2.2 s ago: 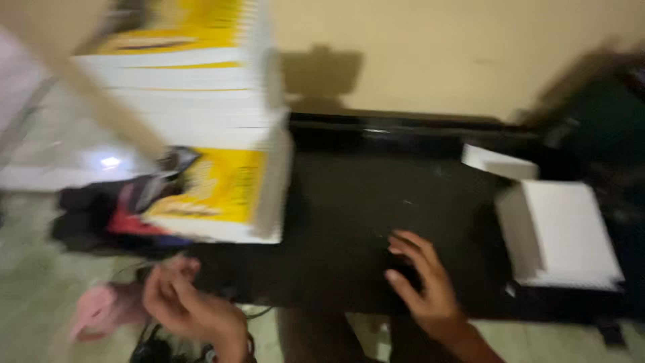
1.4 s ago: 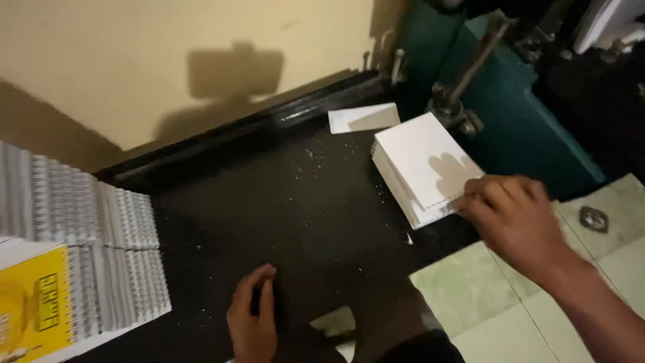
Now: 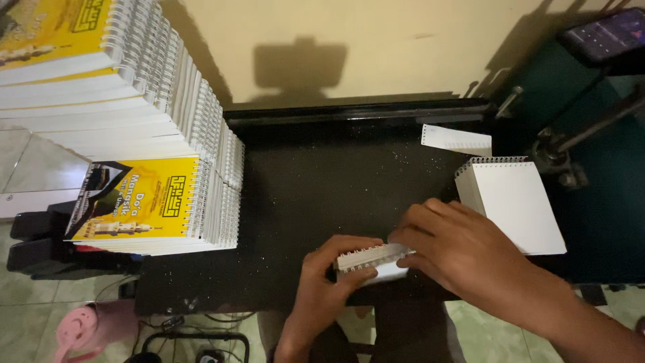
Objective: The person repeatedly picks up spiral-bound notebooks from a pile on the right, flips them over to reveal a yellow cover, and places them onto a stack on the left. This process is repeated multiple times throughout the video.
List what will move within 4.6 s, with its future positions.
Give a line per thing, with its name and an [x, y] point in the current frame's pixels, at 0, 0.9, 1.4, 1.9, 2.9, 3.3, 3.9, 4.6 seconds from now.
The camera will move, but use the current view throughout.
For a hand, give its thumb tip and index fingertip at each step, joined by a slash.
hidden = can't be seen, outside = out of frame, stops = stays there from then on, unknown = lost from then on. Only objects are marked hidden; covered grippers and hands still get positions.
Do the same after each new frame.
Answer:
spiral notebook with yellow cover: [377, 262] [369, 217] [364, 213] [362, 198] [363, 149] [366, 147] stops
left hand: [374, 269]/[376, 248] [344, 238]/[321, 210] [364, 259]/[323, 224] [352, 242]/[333, 201] [359, 184]/[329, 143] [364, 186]/[334, 146] [364, 188]/[334, 151] [365, 184]/[339, 151]
right hand: [399, 260]/[393, 242] [380, 182]/[383, 162] [399, 239]/[406, 217] [376, 245]/[387, 202] [375, 187]/[391, 155] stops

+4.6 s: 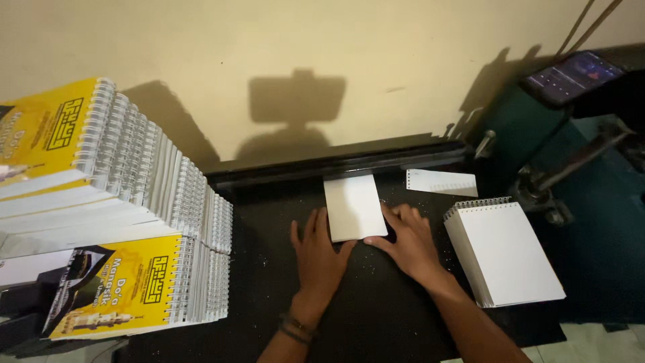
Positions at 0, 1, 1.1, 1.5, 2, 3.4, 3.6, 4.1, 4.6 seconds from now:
spiral notebook with yellow cover: [355, 207] [354, 206] [356, 212] [368, 233] [375, 252] [349, 224] [325, 220] [329, 225] [345, 233]
left hand: [355, 239]/[326, 208] [355, 242]/[327, 210] [341, 233]/[319, 216] [339, 236]/[326, 213] [344, 251]/[343, 241] [338, 236]/[326, 214] [310, 236]/[291, 213] [301, 251]/[296, 220] [336, 247]/[312, 221]
right hand: [367, 239]/[379, 203] [364, 239]/[377, 204] [377, 226]/[382, 214] [393, 225]/[402, 205] [380, 261]/[372, 245] [410, 213]/[402, 199] [402, 247]/[397, 245] [378, 236]/[379, 212] [383, 238]/[388, 218]

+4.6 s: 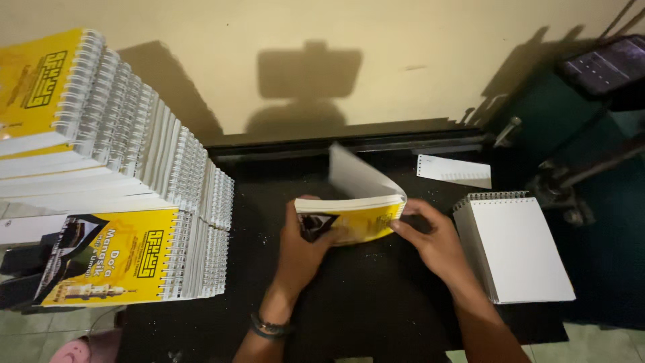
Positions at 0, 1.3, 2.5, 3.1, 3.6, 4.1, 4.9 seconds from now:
spiral notebook with yellow cover: [353, 217] [364, 219] [291, 231] [160, 218] [164, 218] [154, 226] [115, 243]
left hand: [343, 231]/[318, 202] [335, 226]/[331, 209] [180, 321]/[161, 275] outside/[4, 270] [67, 304]/[18, 277] outside/[15, 249] [348, 300]/[361, 275]
right hand: [392, 224]/[398, 204] [384, 226]/[391, 202] [320, 296]/[314, 250] [119, 325]/[129, 269] [134, 307]/[126, 270] [95, 273]/[157, 219] [428, 355]/[454, 323]

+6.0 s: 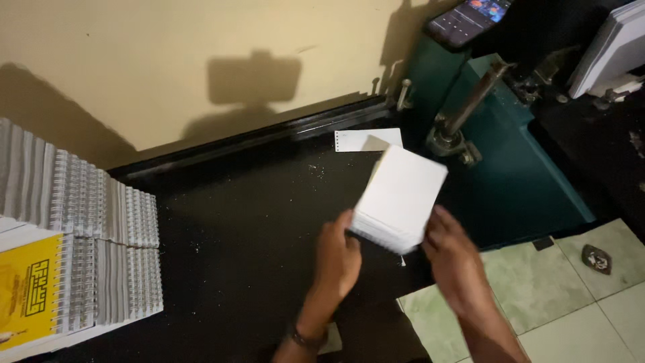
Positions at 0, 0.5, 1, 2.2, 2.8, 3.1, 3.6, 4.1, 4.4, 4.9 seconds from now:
spiral notebook with yellow cover: [402, 194] [418, 199] [412, 201] outside outside outside [220, 327] [241, 273] [239, 267] [240, 266]
left hand: [350, 241]/[355, 212] [404, 267]/[380, 214] [422, 267]/[379, 221] [296, 333]/[290, 292] [266, 329]/[258, 311] [283, 328]/[266, 294] [284, 305]/[281, 286] [263, 286]/[233, 266] [281, 292]/[241, 268] [278, 300]/[240, 272]
right hand: [432, 231]/[431, 205] [460, 214]/[442, 201] [450, 211]/[436, 199] [342, 301]/[322, 298] [318, 299]/[296, 280] [306, 307]/[294, 287] [304, 281]/[293, 261] [313, 224]/[315, 203] [319, 268]/[322, 243] [317, 287]/[323, 252]

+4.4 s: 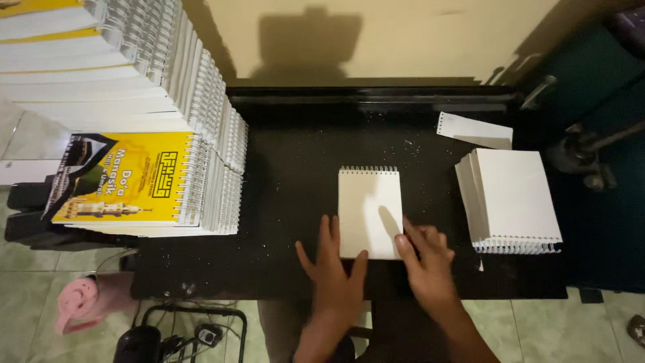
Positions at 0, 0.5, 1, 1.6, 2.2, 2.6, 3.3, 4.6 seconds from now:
spiral notebook with yellow cover: [370, 214] [367, 214] [369, 214] [366, 189] [370, 142] stops
left hand: [362, 253]/[327, 217] [353, 259]/[321, 221] [360, 266]/[327, 222] [357, 232]/[333, 185] [367, 178]/[331, 138] [367, 178]/[334, 134] [367, 178]/[337, 138] [365, 179]/[340, 143]
right hand: [400, 243]/[404, 220] [392, 260]/[405, 229] [387, 272]/[417, 226] [381, 235]/[396, 194] [380, 184]/[399, 155] [383, 180]/[399, 151] stops

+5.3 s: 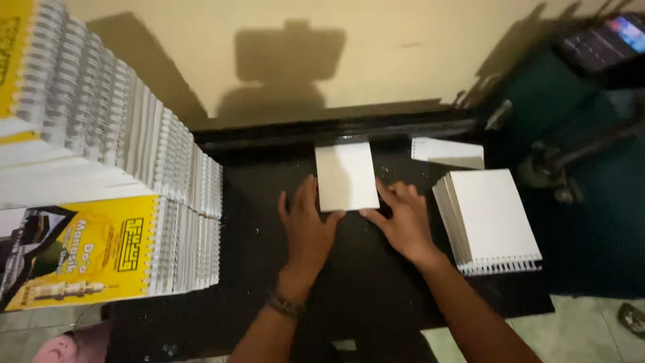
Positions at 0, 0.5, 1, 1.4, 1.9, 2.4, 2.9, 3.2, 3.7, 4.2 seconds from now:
spiral notebook with yellow cover: [347, 175] [348, 177] [349, 215] [364, 229] [363, 231] [374, 193] [356, 198] [342, 194] [346, 198] [345, 204]
left hand: [341, 216]/[312, 181] [342, 218]/[315, 182] [332, 210]/[312, 194] [340, 229]/[336, 217] [338, 230]/[337, 222] [367, 253]/[358, 199] [356, 235]/[348, 209] [332, 222]/[323, 194] [316, 222]/[304, 187] [334, 217]/[322, 197]
right hand: [365, 215]/[376, 183] [365, 216]/[377, 185] [370, 200]/[378, 191] [388, 228]/[390, 201] [378, 234]/[372, 218] [387, 205]/[371, 196] [358, 227]/[394, 169] [420, 190]/[412, 180] [392, 206]/[404, 182] [382, 207]/[391, 187]

